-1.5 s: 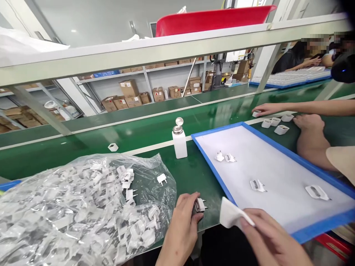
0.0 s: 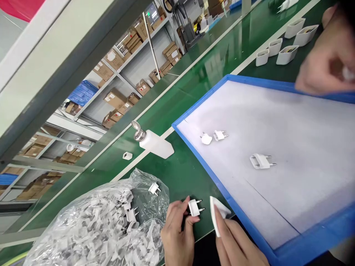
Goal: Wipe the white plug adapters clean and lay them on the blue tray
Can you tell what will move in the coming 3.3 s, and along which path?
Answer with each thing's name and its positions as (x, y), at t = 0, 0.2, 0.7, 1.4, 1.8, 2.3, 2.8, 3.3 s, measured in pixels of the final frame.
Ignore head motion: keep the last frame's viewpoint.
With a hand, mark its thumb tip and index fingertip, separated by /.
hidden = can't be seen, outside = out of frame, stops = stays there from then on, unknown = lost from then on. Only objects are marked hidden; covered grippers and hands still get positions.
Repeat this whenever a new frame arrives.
white wiping cloth: (218, 211) (196, 212) (198, 211) (197, 258) (195, 253) (198, 245) (200, 238) (202, 233)
white plug adapter: (194, 208) (193, 210) (190, 218) (184, 234) (189, 258) (192, 235) (193, 232) (196, 217)
left hand: (187, 213)/(190, 200) (185, 213)/(190, 201) (184, 213)/(191, 202) (189, 255)/(185, 227) outside/(200, 255) (189, 250)/(197, 237) (200, 247)/(194, 221) (190, 238)/(189, 212)
right hand: (217, 234)/(205, 209) (205, 227)/(189, 209) (204, 229)/(189, 207) outside outside unknown

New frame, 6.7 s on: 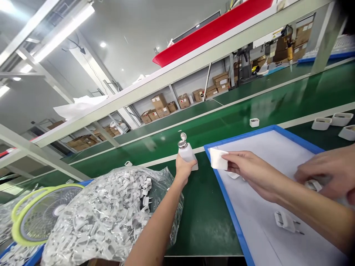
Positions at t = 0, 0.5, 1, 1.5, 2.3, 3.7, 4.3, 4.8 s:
white wiping cloth: (219, 158) (222, 160) (217, 161) (215, 161) (214, 152) (230, 223) (218, 224) (198, 225)
white dispenser bottle with metal cap: (187, 154) (197, 159) (195, 161) (192, 160) (194, 156) (189, 157) stops
white plug adapter: (171, 189) (171, 189) (171, 189) (171, 189) (171, 189) (173, 193) (198, 229) hidden
left hand: (196, 161)/(189, 152) (193, 170)/(195, 154) (188, 171)/(194, 156) (187, 170)/(192, 154) (197, 170)/(191, 156) (168, 198)/(171, 189) (194, 225)/(195, 236) (187, 234)/(199, 225)
right hand: (220, 155)/(218, 161) (224, 158)/(216, 159) (219, 159)/(210, 160) (218, 160)/(210, 155) (213, 150)/(210, 152) (239, 228)/(241, 226) (225, 224)/(224, 222) (200, 241)/(192, 216)

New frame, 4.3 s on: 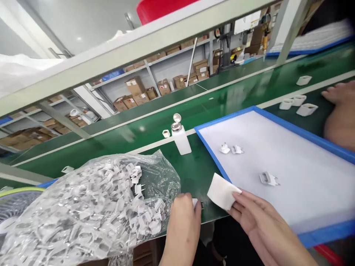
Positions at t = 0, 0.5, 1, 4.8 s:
white wiping cloth: (223, 192) (201, 199) (199, 196) hidden
white plug adapter: (196, 203) hidden hidden (269, 164)
left hand: (194, 200)/(195, 210) (188, 210)/(198, 199) (186, 209)/(195, 199) (158, 212)/(161, 209)
right hand: (233, 190)/(227, 189) (204, 212)/(194, 192) (201, 212)/(193, 193) unknown

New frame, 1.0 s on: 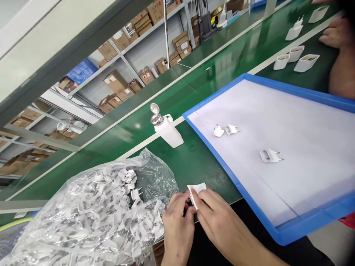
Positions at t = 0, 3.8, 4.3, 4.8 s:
left hand: (187, 208)/(194, 195) (156, 218)/(160, 214) (161, 216)/(158, 209) (180, 195)/(188, 185)

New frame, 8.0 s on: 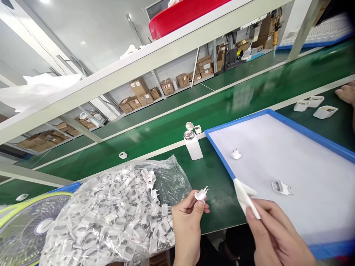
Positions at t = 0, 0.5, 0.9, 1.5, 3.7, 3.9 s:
white wiping cloth: (245, 197) (209, 209) (217, 213) (212, 219) hidden hidden
white plug adapter: (201, 194) (208, 198) (215, 202) (203, 215) (269, 165) (269, 165)
white plug adapter: hidden hidden hidden hidden (169, 194) (211, 201)
left hand: (203, 196)/(206, 195) (210, 208)/(207, 212) (214, 216)/(215, 216) (199, 217)/(209, 217) (169, 199)/(179, 199) (201, 199)/(209, 198)
right hand: (244, 216)/(235, 200) (221, 233)/(207, 209) (226, 229)/(212, 217) (222, 239)/(209, 225) unknown

